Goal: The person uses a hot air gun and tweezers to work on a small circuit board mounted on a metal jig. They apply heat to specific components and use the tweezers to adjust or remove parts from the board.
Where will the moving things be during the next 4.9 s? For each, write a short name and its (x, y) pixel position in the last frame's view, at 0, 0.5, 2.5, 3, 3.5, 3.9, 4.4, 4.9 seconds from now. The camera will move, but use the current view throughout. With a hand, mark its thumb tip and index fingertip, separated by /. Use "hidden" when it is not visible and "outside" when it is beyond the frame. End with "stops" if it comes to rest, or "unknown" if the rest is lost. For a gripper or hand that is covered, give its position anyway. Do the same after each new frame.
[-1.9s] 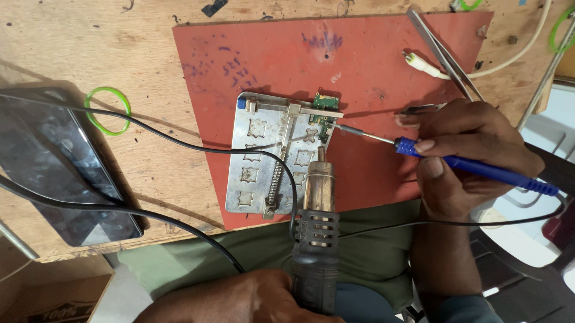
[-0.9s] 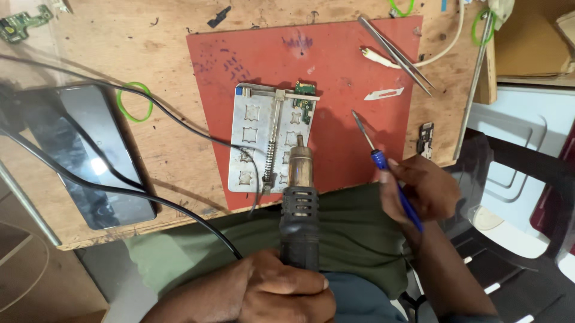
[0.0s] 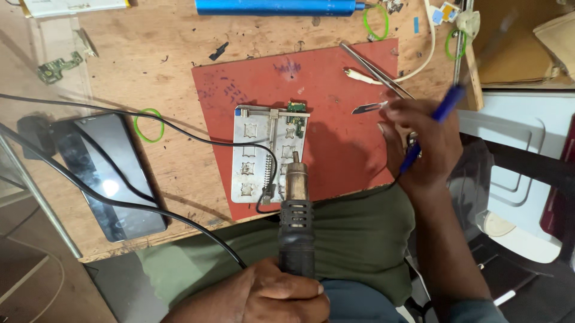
hot air gun: (296, 222) (299, 223) (269, 224) (259, 229) (258, 242) (301, 249) (304, 242) (301, 242)
blue soldering iron: (447, 106) (418, 87) hidden outside (397, 108) (371, 111) (370, 112) (376, 110)
scalpel blade: (368, 108) (364, 113) hidden hidden (334, 122) (316, 128) (315, 129) (321, 127)
left hand: (302, 281)/(305, 274) (281, 286)/(265, 293) (286, 287)/(276, 296) (284, 297)/(273, 306) outside (286, 321)/outside (299, 308)/outside (300, 321)/outside
right hand: (383, 118)/(397, 115) (375, 110)/(379, 102) unknown

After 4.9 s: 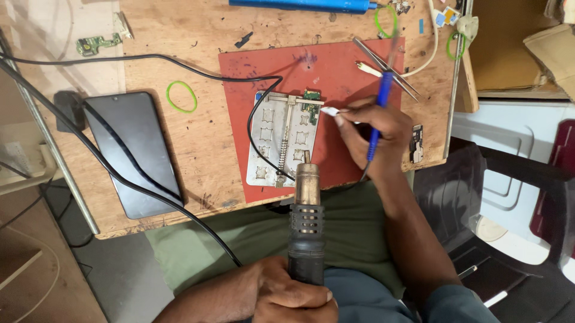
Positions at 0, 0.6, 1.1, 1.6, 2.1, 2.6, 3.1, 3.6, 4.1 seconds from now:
hot air gun: (306, 228) (313, 222) (324, 226) (325, 229) stops
blue soldering iron: (383, 95) (388, 132) (385, 137) stops
scalpel blade: (332, 111) (374, 144) (356, 120) stops
left hand: (306, 303)/(312, 314) (305, 294)/(288, 307) (288, 300)/(275, 314) (288, 305)/(276, 316) (288, 308)/(277, 317) (288, 310)/(278, 317) (287, 313)/(279, 317) stops
right hand: (338, 115)/(350, 115) (429, 165)/(386, 128) (370, 135)/(376, 129) (371, 134)/(375, 127) stops

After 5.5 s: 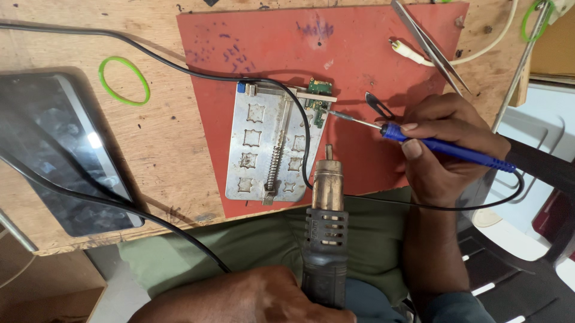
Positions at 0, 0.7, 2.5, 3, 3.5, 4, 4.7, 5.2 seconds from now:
hot air gun: (326, 235) (327, 237) hidden hidden (235, 259) (240, 244) (250, 282) (249, 291)
metal tweezers: (430, 47) (430, 47) (430, 47) (430, 47) (430, 47) (411, 60) (405, 170) (465, 149)

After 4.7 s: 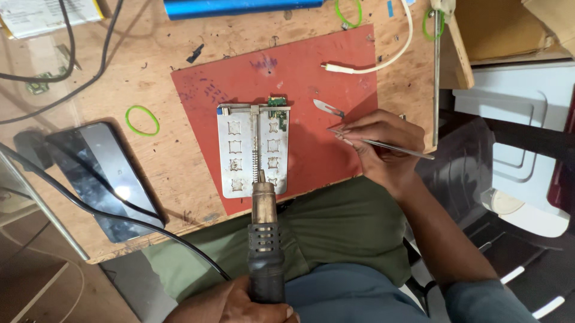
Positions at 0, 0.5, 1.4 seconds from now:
metal tweezers: (382, 144) (421, 115) (350, 106)
right hand: (344, 133)/(347, 129) (382, 121)/(376, 117) (323, 102)/(324, 95)

